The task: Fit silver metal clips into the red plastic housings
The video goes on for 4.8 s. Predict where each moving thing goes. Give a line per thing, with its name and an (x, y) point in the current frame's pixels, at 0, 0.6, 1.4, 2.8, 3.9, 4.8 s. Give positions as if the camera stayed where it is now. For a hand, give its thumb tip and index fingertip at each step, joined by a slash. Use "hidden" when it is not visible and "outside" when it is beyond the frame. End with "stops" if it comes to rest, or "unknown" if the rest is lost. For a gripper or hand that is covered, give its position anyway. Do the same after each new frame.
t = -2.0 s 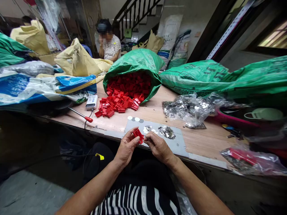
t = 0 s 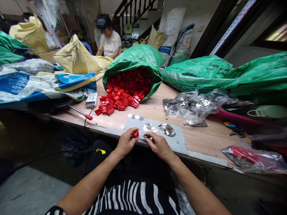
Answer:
red plastic housing: (135, 134) (136, 134) (136, 135) (138, 136) (140, 142) (174, 161)
left hand: (138, 138)/(139, 130) (138, 138)/(140, 130) (138, 138)/(140, 130) (139, 139)/(142, 132) (137, 136)/(139, 139) (146, 151)/(145, 148)
right hand: (146, 139)/(143, 136) (144, 139)/(141, 139) (144, 138)/(141, 139) (143, 139)/(140, 139) (146, 145)/(141, 140) (174, 163)/(175, 162)

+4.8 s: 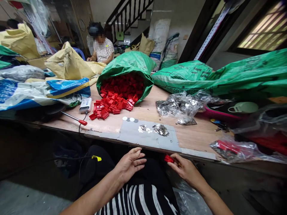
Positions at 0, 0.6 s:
left hand: (141, 152)/(141, 149) (136, 150)/(135, 149)
right hand: (169, 161)/(169, 161) (160, 151)/(160, 155)

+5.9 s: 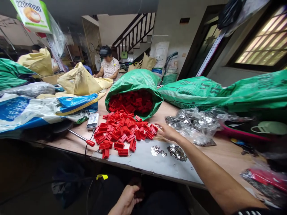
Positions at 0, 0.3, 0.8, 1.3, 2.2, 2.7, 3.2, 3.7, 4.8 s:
red plastic housing: hidden hidden hidden hidden (147, 176) (149, 176) (147, 173) (152, 170) (153, 174)
small yellow-handled screwdriver: hidden hidden hidden hidden hidden hidden (170, 145) (170, 168) (168, 168)
left hand: (140, 187)/(141, 181) (139, 187)/(139, 182) (139, 186)/(138, 181) (139, 180)/(139, 178) (152, 182)/(150, 175) (151, 182)/(148, 174) (150, 178)/(147, 171) (153, 173)/(153, 169) (156, 177)/(155, 173)
right hand: (158, 131)/(153, 124) (153, 137)/(147, 126) (139, 134)/(136, 124) (137, 133)/(136, 123) (170, 159)/(167, 157) (166, 149)/(166, 147) (168, 148)/(167, 148) (163, 171)/(161, 172) (163, 171)/(164, 173)

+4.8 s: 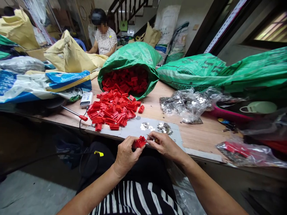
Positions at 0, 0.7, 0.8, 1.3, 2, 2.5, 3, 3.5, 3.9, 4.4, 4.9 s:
red plastic housing: (140, 142) (138, 141) (137, 141) (138, 141) (139, 143) (140, 145) (141, 148) (142, 150) (143, 152) (131, 137) (133, 140)
small yellow-handled screwdriver: (153, 139) (149, 138) (149, 137) (150, 137) (153, 138) (151, 140) (152, 143) (152, 145) (152, 146) (157, 133) (167, 129)
left hand: (142, 145)/(141, 141) (139, 143)/(138, 139) (138, 142)/(138, 139) (137, 143)/(138, 139) (141, 146)/(140, 140) (143, 147)/(142, 140) (144, 150)/(143, 144) (145, 154)/(144, 146) (146, 157)/(144, 149) (127, 135)/(130, 136) (130, 138)/(131, 138)
right hand: (149, 141)/(149, 142) (145, 137)/(145, 140) (144, 137)/(145, 141) (146, 137)/(147, 140) (145, 138)/(148, 139) (144, 141)/(148, 141) (144, 146)/(149, 144) (147, 148)/(147, 148) (149, 151)/(148, 150) (152, 134)/(151, 134) (159, 129)/(159, 130)

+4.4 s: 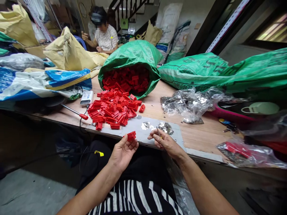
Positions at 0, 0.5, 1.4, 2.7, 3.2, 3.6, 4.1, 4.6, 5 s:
red plastic housing: (131, 137) (134, 139) (135, 139) (139, 142) (138, 141) (139, 141) (140, 138) (138, 135) (138, 135)
small yellow-handled screwdriver: (158, 133) (168, 129) hidden (151, 137) (151, 138) (153, 137) (152, 138) (147, 139) (145, 139)
silver metal clip: hidden hidden (156, 125) (144, 138) hidden hidden hidden hidden hidden
left hand: (128, 134)/(130, 135) (130, 137)/(132, 137) (139, 142)/(136, 135) (142, 145)/(142, 138) (141, 144)/(139, 137) (143, 145)/(140, 137) (142, 142)/(143, 134) (140, 138)/(143, 129) (140, 138)/(143, 130)
right hand: (153, 133)/(151, 133) (160, 129)/(160, 130) (157, 127)/(155, 126) (144, 137)/(146, 140) (144, 138)/(147, 139) (146, 137)/(148, 139) (146, 138)/(145, 135) (148, 141)/(145, 139) (147, 141)/(144, 140)

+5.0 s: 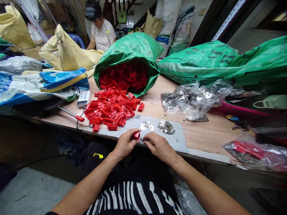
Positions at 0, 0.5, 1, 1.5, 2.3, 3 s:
red plastic housing: (136, 136) (136, 136) (135, 135) (133, 137) (139, 143) (139, 142)
left hand: (138, 139)/(141, 130) (139, 139)/(140, 132) (139, 140)/(138, 133) (139, 139)/(137, 132) (136, 138)/(139, 140) (137, 139)/(135, 144)
right hand: (146, 142)/(142, 141) (145, 141)/(141, 142) (148, 140)/(145, 139) (148, 143)/(144, 137) (146, 145)/(141, 140) (146, 143)/(146, 148)

